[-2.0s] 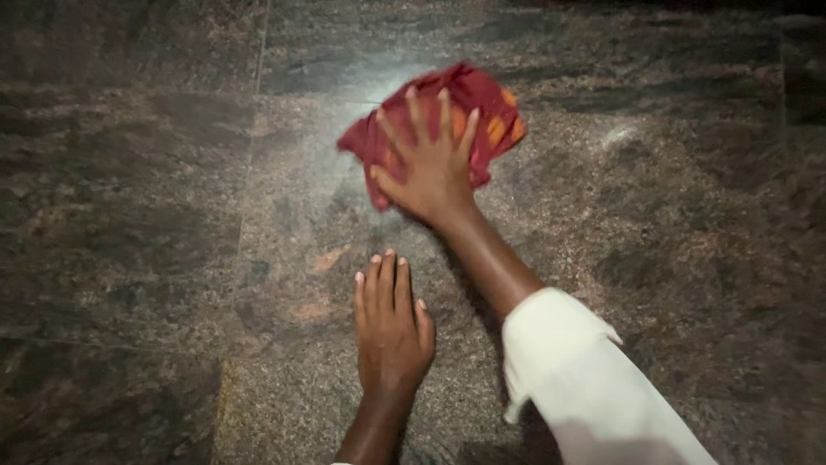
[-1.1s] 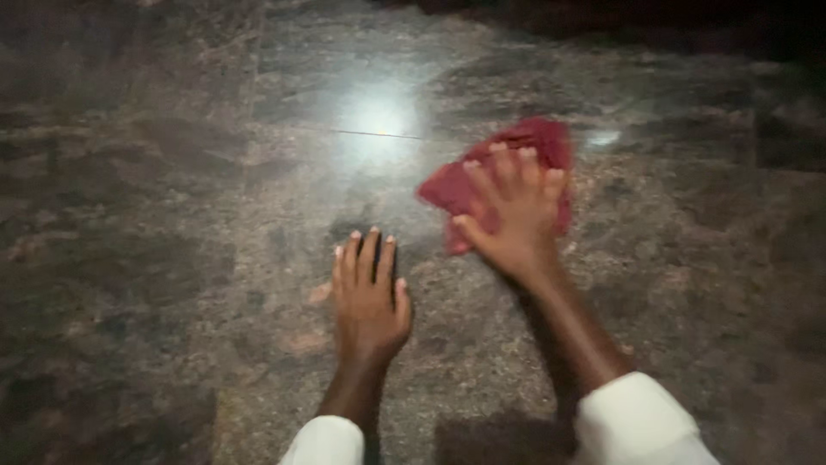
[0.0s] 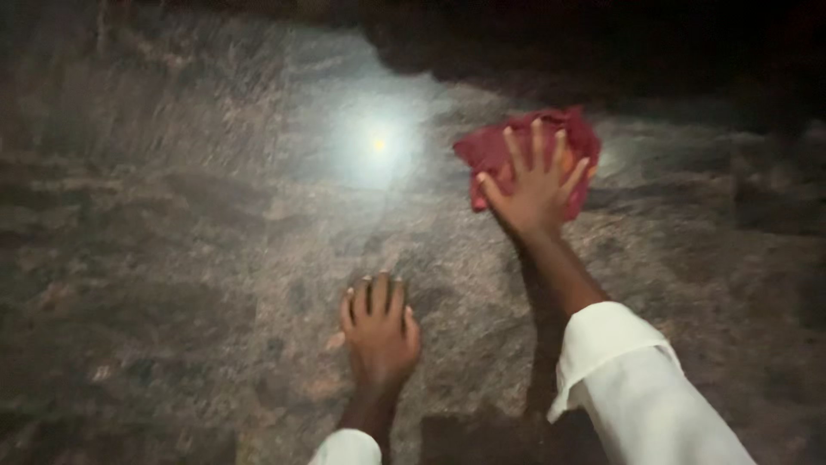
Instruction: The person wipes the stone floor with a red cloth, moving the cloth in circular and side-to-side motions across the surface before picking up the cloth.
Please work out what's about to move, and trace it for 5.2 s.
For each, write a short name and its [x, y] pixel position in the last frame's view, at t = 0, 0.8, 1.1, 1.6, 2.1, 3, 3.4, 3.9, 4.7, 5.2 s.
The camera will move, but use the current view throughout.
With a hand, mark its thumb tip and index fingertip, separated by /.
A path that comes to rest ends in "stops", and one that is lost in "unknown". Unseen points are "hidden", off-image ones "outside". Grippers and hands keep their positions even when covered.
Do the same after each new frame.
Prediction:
red cloth with orange spots: [532, 160] [485, 150] [533, 117] [513, 139] [461, 82] [409, 70] [511, 63] [412, 102] [462, 84] [496, 101]
left hand: [410, 308]/[399, 274] [391, 240]/[381, 199] [392, 238]/[382, 197] [391, 237]/[381, 196] [394, 240]/[385, 198] [393, 244]/[383, 201] [394, 244]/[385, 200] [393, 241]/[382, 198] [389, 234]/[381, 193] [387, 233]/[377, 191]
right hand: [484, 177]/[513, 124] [439, 198]/[444, 141] [477, 121]/[515, 81] [475, 176]/[484, 119] [404, 113]/[424, 63] [362, 117]/[363, 68] [475, 92]/[493, 41] [371, 151]/[372, 97] [418, 114]/[433, 66] [433, 101]/[465, 59]

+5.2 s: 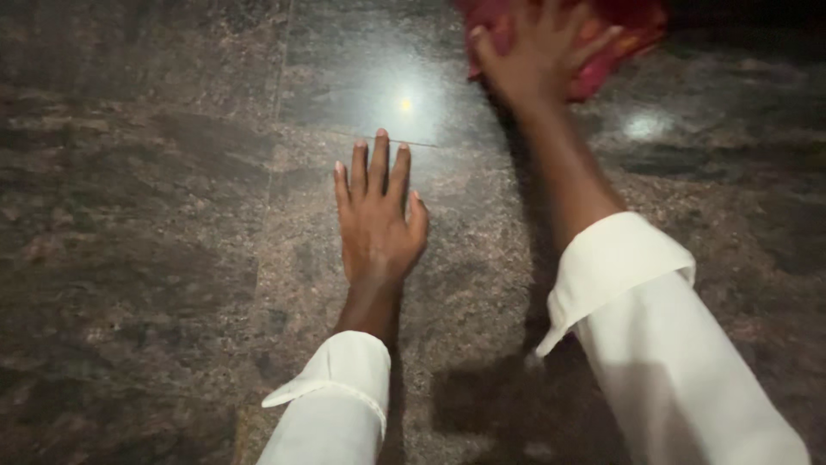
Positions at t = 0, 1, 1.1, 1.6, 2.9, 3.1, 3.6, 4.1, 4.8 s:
red cloth with orange spots: [559, 32] [541, 198] [585, 200] [484, 213] [404, 223] [477, 235] [355, 199] [402, 245] [393, 150]
left hand: [413, 197]/[403, 145] [406, 191]/[393, 148] [406, 190]/[393, 149] [406, 191]/[391, 153] [330, 332]/[298, 287] [338, 323]/[305, 278] [339, 325]/[294, 283] [330, 304]/[290, 258] [348, 265]/[314, 219]
right hand: [476, 31]/outside [488, 241]/[507, 175] [516, 223]/[550, 165] [415, 270]/[414, 206] [365, 278]/[351, 213] [424, 273]/[434, 207] [319, 259]/[303, 196] [343, 296]/[342, 230] [333, 198]/[341, 126]

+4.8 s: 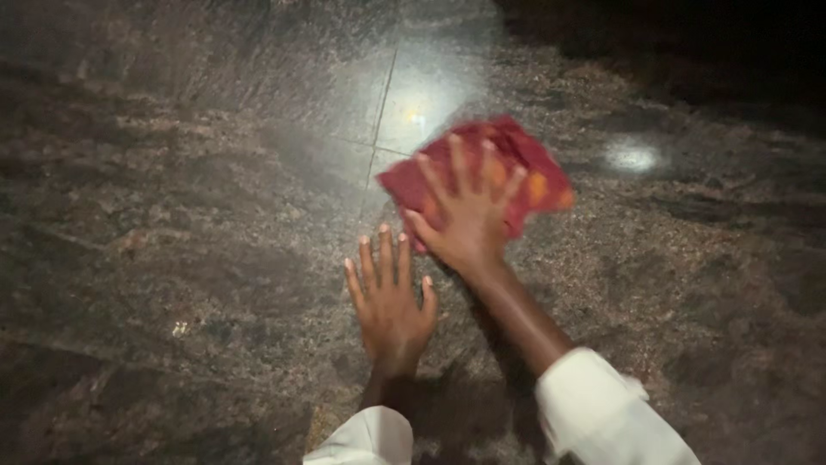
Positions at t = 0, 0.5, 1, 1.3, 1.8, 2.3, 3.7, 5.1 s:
red cloth with orange spots: [474, 178] [545, 111] [462, 39] [514, 81] [497, 12] [457, 156] [517, 314] [485, 365]
left hand: [426, 278]/[400, 234] [427, 281]/[401, 233] [427, 280]/[403, 235] [428, 283]/[403, 238] [428, 282]/[401, 238] [428, 278]/[402, 233] [473, 328]/[489, 281] [472, 385]/[476, 342]
right hand: [412, 215]/[429, 152] [490, 136]/[520, 79] [409, 73]/[418, 12] [453, 100]/[483, 43] [445, 29]/outside [411, 207]/[413, 145] [510, 331]/[526, 290] [467, 385]/[483, 344]

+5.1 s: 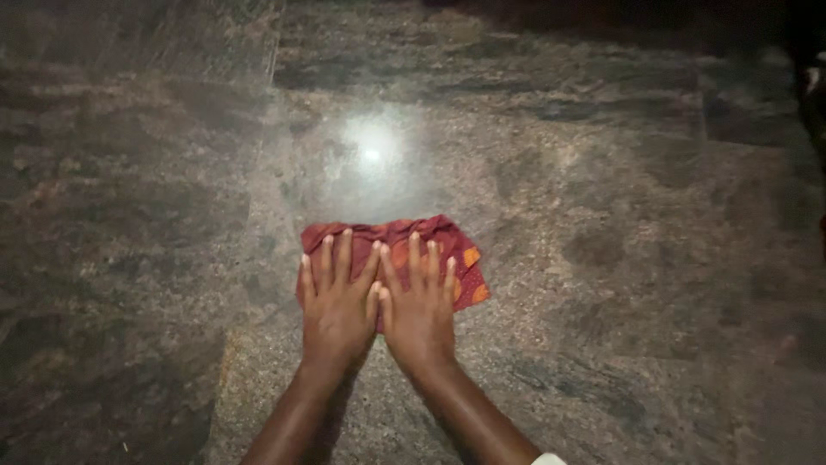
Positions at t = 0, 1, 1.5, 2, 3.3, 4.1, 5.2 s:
red cloth with orange spots: [390, 265] [297, 254] [324, 295] [389, 276] [640, 298] [522, 269] [551, 215]
left hand: [381, 287]/[377, 242] [273, 284]/[261, 243] [323, 326]/[303, 285] [390, 299]/[375, 255] [649, 326]/[647, 279] [507, 291]/[514, 245] [554, 237]/[556, 197]
right hand: [377, 289]/[384, 242] [273, 286]/[269, 240] [319, 333]/[310, 284] [392, 305]/[389, 257] [648, 326]/[658, 285] [500, 289]/[524, 245] [552, 239]/[563, 194]

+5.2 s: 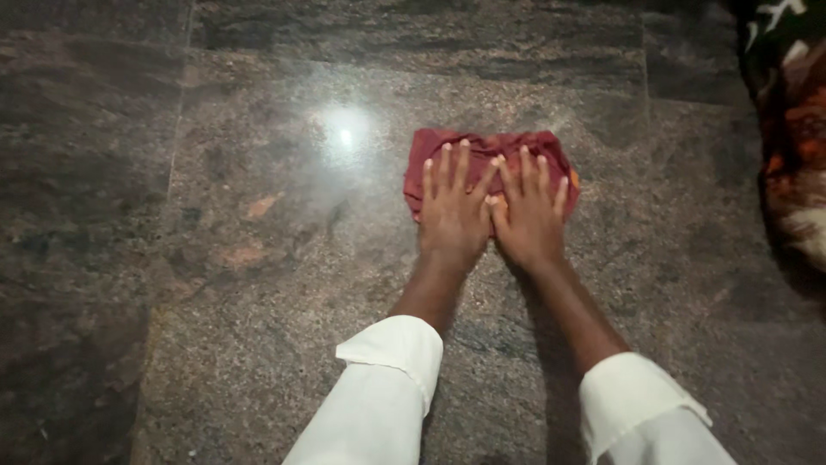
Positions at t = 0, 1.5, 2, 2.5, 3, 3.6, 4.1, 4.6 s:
red cloth with orange spots: [490, 177] [393, 302] [392, 306] [393, 306] [393, 306] [393, 302] [392, 233] [518, 233]
left hand: [492, 199]/[492, 157] [378, 335]/[374, 289] [379, 335]/[375, 291] [378, 335]/[373, 291] [379, 335]/[374, 292] [376, 334]/[373, 290] [344, 296]/[332, 244] [347, 308]/[332, 262]
right hand: [494, 202]/[503, 156] [381, 332]/[387, 282] [379, 333]/[389, 284] [381, 332]/[390, 284] [380, 332]/[389, 283] [379, 329]/[383, 280] [377, 252]/[377, 203] [530, 256]/[550, 213]

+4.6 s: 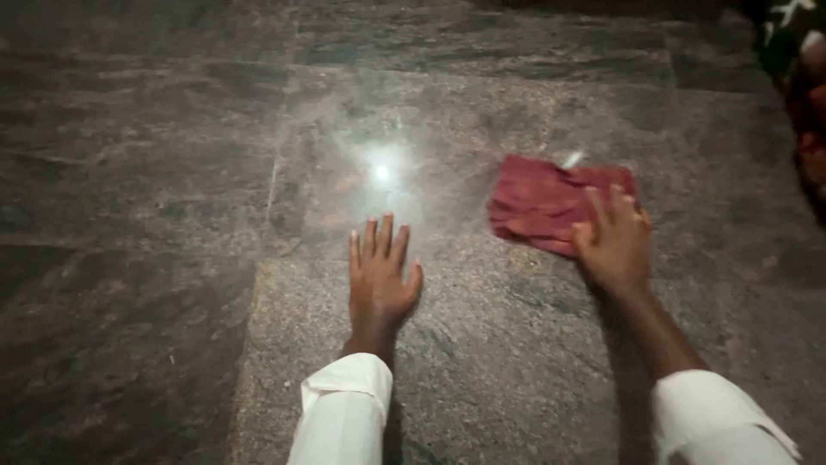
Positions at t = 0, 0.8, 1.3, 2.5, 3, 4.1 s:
red cloth with orange spots: [564, 207] [472, 225] [665, 243] [571, 206] [518, 233] [456, 178]
right hand: [576, 227]/[593, 186] [440, 258]/[435, 211] [616, 234]/[663, 205] [523, 209]/[562, 174] [491, 273]/[488, 222] [417, 202]/[417, 162]

